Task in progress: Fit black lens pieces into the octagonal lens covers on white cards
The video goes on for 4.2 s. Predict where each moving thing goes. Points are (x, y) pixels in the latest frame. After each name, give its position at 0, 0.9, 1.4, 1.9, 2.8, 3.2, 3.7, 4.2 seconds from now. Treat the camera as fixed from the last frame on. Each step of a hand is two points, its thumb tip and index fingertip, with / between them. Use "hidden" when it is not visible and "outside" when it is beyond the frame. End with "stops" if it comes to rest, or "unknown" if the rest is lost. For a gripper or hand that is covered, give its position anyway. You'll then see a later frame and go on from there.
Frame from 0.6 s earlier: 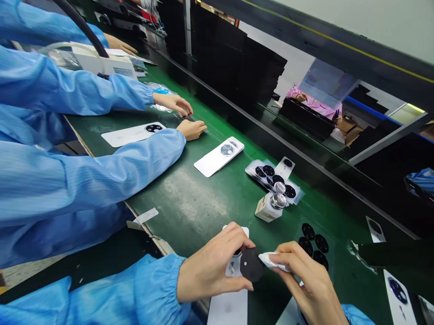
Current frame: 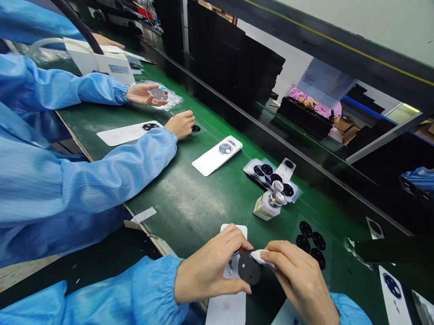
black octagonal lens piece: (250, 268) (218, 303) (210, 299) (213, 300) (221, 315) (221, 309) (219, 305) (219, 306)
white wiping cloth: (262, 257) (256, 288) (248, 301) (240, 315) (259, 266) (248, 257) (244, 255) (245, 253)
white card with octagonal lens cover: (227, 291) (227, 291) (227, 277) (225, 281) (232, 283) stops
left hand: (255, 294)/(252, 257) outside/(232, 283) outside/(230, 276) outside/(229, 277) outside/(233, 295) (217, 315)/(229, 291) (215, 312)/(230, 288) (215, 305)/(230, 287)
right hand: (275, 260)/(262, 261) (256, 288)/(250, 286) unknown

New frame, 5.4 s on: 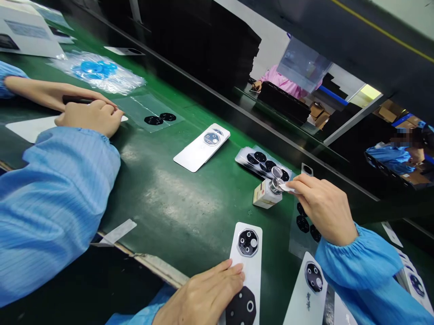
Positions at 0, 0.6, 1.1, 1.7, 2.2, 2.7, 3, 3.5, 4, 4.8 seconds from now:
black octagonal lens piece: (241, 308) (242, 310) (242, 309) (242, 304) (242, 299) (243, 294) (243, 295) (242, 300) (241, 304) (241, 304)
white wiping cloth: (288, 188) (299, 195) (292, 233) (267, 251) (260, 251) (257, 246) (256, 245) (256, 246) (256, 248) (288, 239)
left hand: outside/(248, 284) outside/(252, 282) outside/(251, 280) outside/(247, 282) outside/(248, 279) (241, 307)/(249, 279) (242, 312)/(248, 280) outside/(249, 281) outside/(248, 283) outside/(249, 280)
right hand: (295, 186)/(289, 188) (298, 193)/(294, 193) (291, 233)/(286, 234) (271, 254)/(265, 257) (271, 254)/(259, 258) (266, 254)/(256, 256) (266, 256)/(255, 255) (267, 255)/(256, 256) (264, 255)/(256, 259) (298, 248)/(290, 250)

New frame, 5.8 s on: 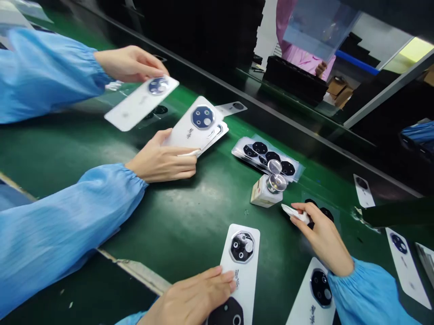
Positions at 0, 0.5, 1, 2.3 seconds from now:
black octagonal lens piece: (227, 315) outside outside outside
white wiping cloth: (295, 214) (286, 201) (300, 241) (300, 241)
left hand: outside/(236, 291) outside/(239, 305) outside outside
right hand: (294, 215)/(291, 210) (282, 202)/(280, 200) (354, 290)/(337, 272) unknown

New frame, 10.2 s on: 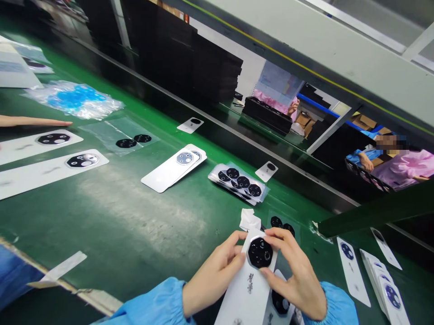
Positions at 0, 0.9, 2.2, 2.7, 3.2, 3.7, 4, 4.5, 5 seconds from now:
black octagonal lens piece: (260, 253) (259, 252) (256, 250) (253, 248) (251, 248) (251, 248) (251, 248) (249, 245) (241, 234)
white card with octagonal lens cover: (248, 286) (247, 284) (243, 282) (240, 280) (238, 280) (237, 280) (237, 280) (236, 277) (229, 265)
left hand: (255, 251)/(254, 243) (254, 250)/(255, 242) (249, 244)/(250, 244) (246, 242)/(248, 241) (247, 240)/(247, 243) (247, 240)/(247, 242) (247, 239)/(247, 242) (246, 237)/(247, 239) (235, 228)/(239, 227)
right hand: (267, 266)/(264, 241) (266, 265)/(262, 241) (262, 262)/(258, 240) (258, 259)/(255, 239) (256, 258)/(254, 238) (256, 258)/(253, 238) (256, 258)/(253, 239) (253, 255)/(250, 237) (244, 244)/(242, 226)

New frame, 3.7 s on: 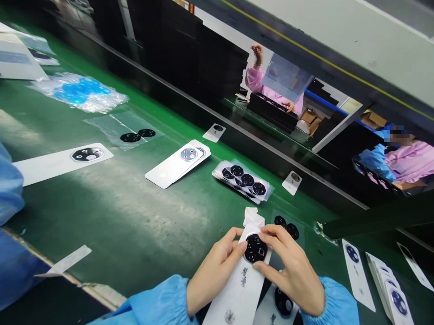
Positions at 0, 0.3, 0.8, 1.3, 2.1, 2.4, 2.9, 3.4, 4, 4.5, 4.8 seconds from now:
black octagonal lens piece: (255, 248) (255, 248) (254, 245) (245, 234) (241, 230) (220, 217) (197, 208) stops
white card with octagonal lens cover: (241, 281) (241, 281) (240, 278) (233, 265) (229, 261) (206, 250) (183, 241) stops
left hand: (251, 240)/(251, 242) (252, 240)/(251, 242) (251, 237)/(251, 238) (240, 228)/(243, 226) (234, 224)/(238, 222) (214, 217)/(218, 208) (193, 219)/(196, 198) (195, 215)/(198, 197) stops
right hand: (260, 259)/(258, 238) (260, 259)/(258, 239) (257, 256)/(255, 237) (248, 244)/(247, 225) (244, 240)/(242, 221) (223, 228)/(221, 208) (202, 219)/(197, 199) stops

